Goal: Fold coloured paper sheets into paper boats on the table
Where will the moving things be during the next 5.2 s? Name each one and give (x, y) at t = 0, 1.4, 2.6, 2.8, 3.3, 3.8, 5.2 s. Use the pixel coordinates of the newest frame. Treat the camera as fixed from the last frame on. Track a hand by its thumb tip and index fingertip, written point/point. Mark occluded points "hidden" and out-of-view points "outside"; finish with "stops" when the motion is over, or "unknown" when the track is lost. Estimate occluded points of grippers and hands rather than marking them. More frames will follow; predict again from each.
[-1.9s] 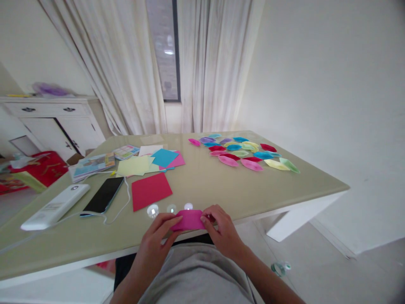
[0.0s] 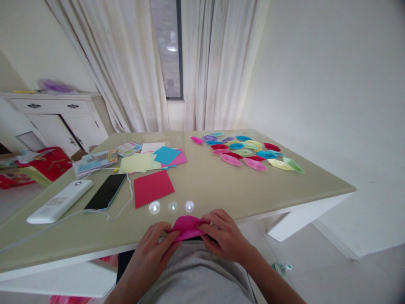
pink paper boat: (187, 227) (188, 225) (187, 225) (188, 230) (190, 234) (191, 236) (186, 231)
left hand: (177, 241)/(181, 232) (164, 243)/(176, 234) (173, 237)/(172, 226) (171, 240)/(172, 235) (171, 244)/(173, 254) (171, 242)/(175, 244) (169, 241)/(167, 242)
right hand: (204, 233)/(197, 229) (206, 226)/(199, 227) (208, 227)/(201, 229) (207, 229)/(203, 236) (210, 233)/(208, 238) (212, 235)/(210, 244) (210, 230)/(203, 236)

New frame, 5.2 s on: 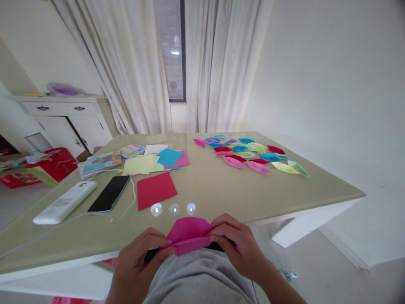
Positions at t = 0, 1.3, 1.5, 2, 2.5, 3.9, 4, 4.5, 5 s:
left hand: (172, 246)/(170, 247) (169, 244)/(171, 240) (174, 250)/(174, 255) (185, 249)/(188, 257) (184, 258)/(189, 264) (171, 248)/(173, 254) (170, 246)/(172, 254) (170, 248)/(166, 237) (177, 251)/(183, 253)
right hand: (213, 235)/(207, 241) (209, 235)/(213, 239) (208, 237)/(210, 242) (201, 247)/(199, 252) (200, 254)/(200, 254) (201, 241)/(204, 247) (201, 242)/(203, 248) (203, 238)/(207, 248) (196, 255)/(199, 242)

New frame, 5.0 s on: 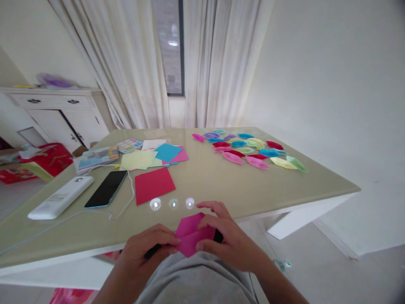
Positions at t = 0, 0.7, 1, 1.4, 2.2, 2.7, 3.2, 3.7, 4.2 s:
pink paper boat: (192, 234) (193, 253) (192, 253) (189, 237) (190, 240) (189, 233) (187, 225) (188, 228) (197, 230)
left hand: (175, 245)/(182, 247) (182, 255)/(178, 216) (175, 256)/(178, 231) (166, 245)/(173, 245) (169, 249)/(173, 251) (169, 253)/(176, 250) (166, 238)/(173, 229) (172, 240)/(180, 228) (176, 247)/(187, 233)
right hand: (195, 248)/(197, 235) (199, 290)/(204, 267) (207, 283)/(211, 267) (207, 238)/(201, 239) (207, 242)/(197, 238) (208, 234)/(200, 229) (205, 234)/(197, 230) (201, 225)/(195, 228) (199, 224)/(196, 226)

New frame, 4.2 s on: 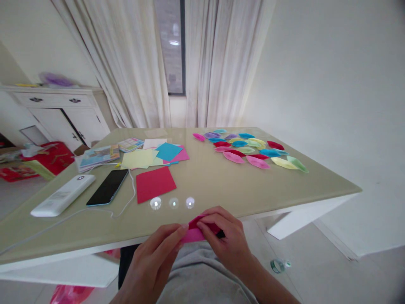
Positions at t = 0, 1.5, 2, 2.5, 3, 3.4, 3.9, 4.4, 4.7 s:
pink paper boat: (197, 229) (191, 227) (189, 228) (192, 253) (198, 292) (191, 264) (191, 258) stops
left hand: (177, 246)/(187, 231) (172, 225)/(178, 225) (171, 224)/(180, 230) (176, 249)/(178, 241) (174, 281)/(183, 286) (178, 272)/(179, 271) (170, 257)/(176, 261) (182, 262)/(188, 265) (182, 262)/(182, 270)
right hand: (200, 223)/(196, 225) (192, 243)/(192, 228) (197, 237)/(194, 232) (200, 254)/(203, 254) (209, 303)/(210, 293) (206, 268)/(206, 271) (206, 262)/(209, 258) (201, 273)/(201, 267) (202, 263)/(205, 267)

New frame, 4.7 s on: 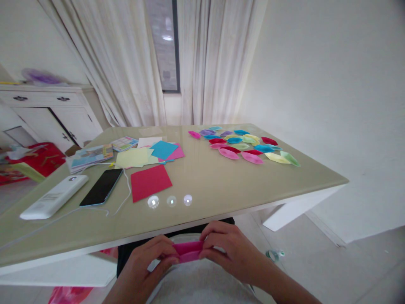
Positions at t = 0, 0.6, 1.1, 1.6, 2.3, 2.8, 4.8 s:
pink paper boat: (188, 252) (189, 247) (192, 243) (194, 236) (191, 281) (193, 252) (200, 144)
left hand: (178, 256)/(179, 264) (182, 252)/(184, 260) (177, 250)/(178, 259) (189, 245)/(193, 252) (152, 282)/(155, 272) (159, 247)/(167, 254) (154, 221)/(160, 218)
right hand: (198, 256)/(201, 260) (198, 250)/(198, 254) (205, 242)/(211, 245) (198, 245)/(200, 245) (236, 283)/(230, 260) (220, 235)/(220, 235) unknown

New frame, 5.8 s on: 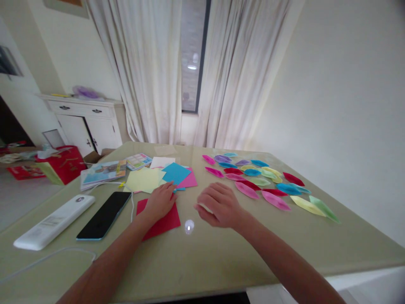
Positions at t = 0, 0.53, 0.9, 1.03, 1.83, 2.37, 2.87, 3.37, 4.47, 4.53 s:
pink square paper sheet: (186, 178) (185, 181) (186, 182) (190, 178) (198, 193) (199, 192) (200, 191) (199, 192) (201, 196) (202, 197)
left hand: (180, 196)/(179, 187) (171, 197)/(172, 189) (169, 198)/(169, 187) (170, 198)/(169, 186) (196, 212)/(198, 200) unknown
right hand: (196, 196)/(195, 188) (189, 187)/(188, 183) (197, 185)/(195, 185) (205, 178)/(202, 178) (208, 182)/(209, 191) (211, 181)/(208, 187) (212, 181)/(209, 187) (210, 181)/(206, 187) (209, 183)/(206, 191) (210, 183)/(207, 191)

